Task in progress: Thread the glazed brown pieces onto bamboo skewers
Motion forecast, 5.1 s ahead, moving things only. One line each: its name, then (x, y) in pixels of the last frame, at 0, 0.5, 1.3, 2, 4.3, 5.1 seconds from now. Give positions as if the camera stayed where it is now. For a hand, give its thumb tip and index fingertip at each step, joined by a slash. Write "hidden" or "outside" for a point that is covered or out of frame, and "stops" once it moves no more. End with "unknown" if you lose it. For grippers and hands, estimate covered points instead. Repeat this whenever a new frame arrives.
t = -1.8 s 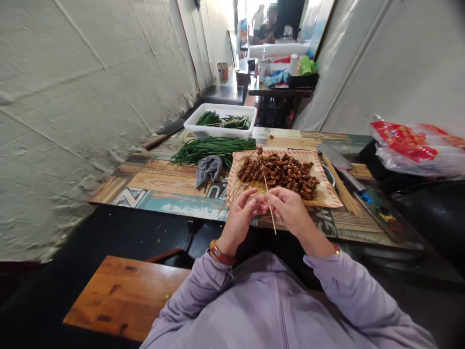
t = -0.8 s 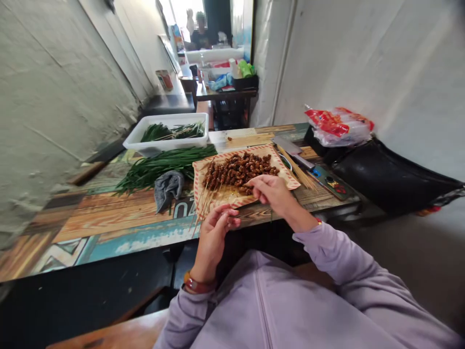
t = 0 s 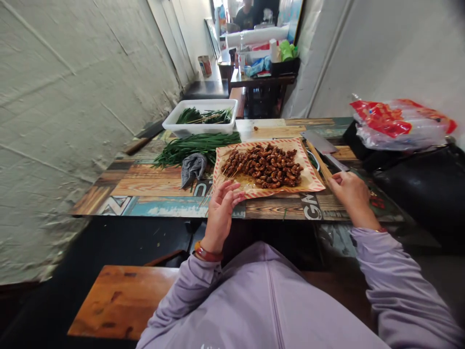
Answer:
bamboo skewer: hidden hidden hidden (326, 183) (319, 215) (287, 215)
left hand: (232, 192)/(230, 182) (242, 198)/(241, 189) (267, 200)/(269, 192) (342, 223)/(349, 222) (254, 181)/(258, 177) (257, 180)/(258, 181)

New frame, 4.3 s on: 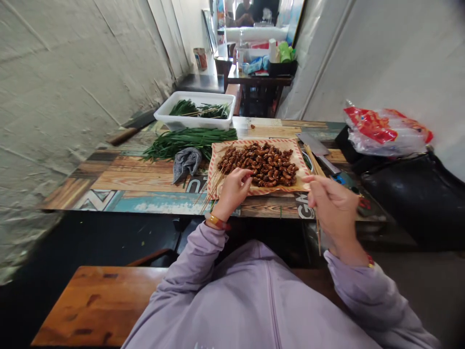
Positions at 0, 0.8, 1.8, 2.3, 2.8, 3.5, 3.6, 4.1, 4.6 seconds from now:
bamboo skewer: (317, 213) (283, 213) (277, 206) (286, 199) (279, 199) (273, 200) (273, 201) (270, 195) (270, 194)
glazed brown piece: hidden (252, 176) (252, 166) (266, 176) (264, 175) (250, 169) stops
left hand: (251, 179)/(255, 175) (254, 178)/(255, 179) (251, 167)/(249, 166) (266, 182)/(264, 172) (266, 176)/(264, 173) (249, 171)/(251, 167) (249, 169)/(251, 165) (246, 162)/(248, 162) (249, 164)/(248, 165)
right hand: (311, 184)/(301, 180) (272, 197)/(266, 201) (269, 188)/(264, 193) (270, 180)/(266, 176) (265, 181)/(265, 181) (264, 181)/(257, 174) (268, 184)/(259, 176) (266, 194)/(261, 186) (266, 193)/(259, 187)

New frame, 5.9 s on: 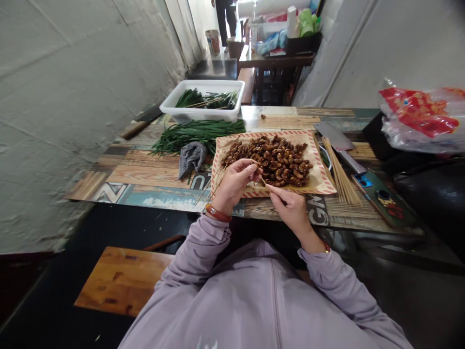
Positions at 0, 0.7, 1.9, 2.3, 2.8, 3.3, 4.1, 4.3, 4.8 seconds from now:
bamboo skewer: (275, 197) (275, 195) (272, 192) (271, 193) (271, 192) (269, 191) (268, 188) (267, 188) (266, 193)
right hand: (273, 194)/(264, 187) (271, 192)/(262, 185) (267, 191)/(259, 182) (266, 193)/(258, 184) (266, 191)/(259, 182) (266, 190)/(257, 182) (261, 185)/(257, 182) (260, 185)/(257, 182) (267, 196)/(261, 193)

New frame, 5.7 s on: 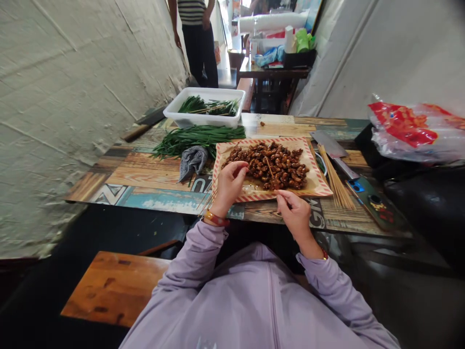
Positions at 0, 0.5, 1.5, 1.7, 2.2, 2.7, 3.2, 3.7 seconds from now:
striped-rim tray of glazed pieces: (270, 168) (270, 168) (268, 170) (267, 171) (262, 172) (225, 187) (182, 225) (177, 233)
bamboo skewer: (278, 189) (279, 192) (324, 172) (325, 170) (317, 173) (291, 185) (263, 204) (258, 205)
glazed brown piece: (276, 186) (276, 187) (323, 167) (321, 166) (316, 168) (290, 179) (260, 196) (256, 200)
left hand: (248, 169)/(250, 166) (262, 177)/(260, 175) (214, 168)/(211, 160) (217, 166)/(214, 160) (208, 159)/(206, 152) unknown
right hand: (279, 198)/(275, 194) (280, 196)/(275, 194) (325, 179)/(321, 179) (321, 177)/(318, 177) (314, 180)/(313, 180) (291, 195)/(289, 193) (263, 213)/(262, 210) (258, 216)/(257, 214)

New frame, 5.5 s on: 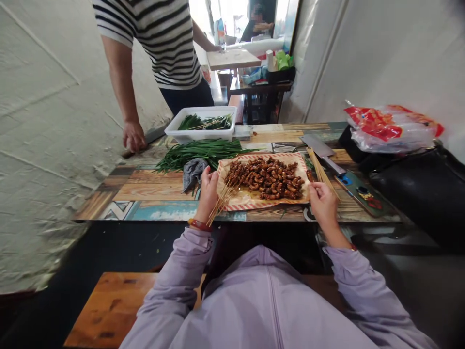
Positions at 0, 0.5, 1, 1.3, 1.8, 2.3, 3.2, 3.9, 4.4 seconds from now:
bamboo skewer: (312, 181) (306, 174) (316, 177) (297, 186) (269, 186) (267, 190) (264, 190) (265, 190) (288, 190)
glazed brown piece: (310, 175) (302, 167) hidden hidden hidden hidden hidden hidden hidden
right hand: (310, 187)/(309, 187) (304, 176)/(302, 178) (313, 180)/(310, 182) (294, 183)/(290, 185) (271, 190)/(267, 193) (268, 194)/(265, 197) (265, 195)/(262, 198) (266, 194)/(262, 197) (285, 189)/(282, 190)

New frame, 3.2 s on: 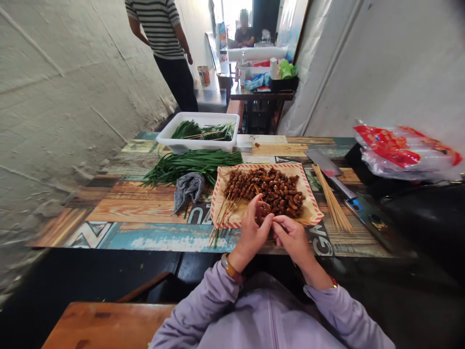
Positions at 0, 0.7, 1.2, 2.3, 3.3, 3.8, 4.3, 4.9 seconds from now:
bamboo skewer: (271, 216) (272, 217) (299, 220) (295, 211) (295, 203) stops
glazed brown piece: (256, 144) (256, 144) (256, 144) (256, 144) (257, 142) (257, 152) (256, 164) hidden
left hand: (269, 215)/(261, 197) (270, 215)/(263, 197) (257, 206)/(251, 194) (251, 201)/(246, 190) (256, 145)/(257, 144) (258, 146)/(261, 147) (255, 168)/(259, 167) (260, 165)/(266, 160)
right hand: (272, 224)/(268, 225) (274, 223)/(268, 224) (296, 218)/(292, 217) (293, 209)/(289, 211) (296, 210)/(292, 208) stops

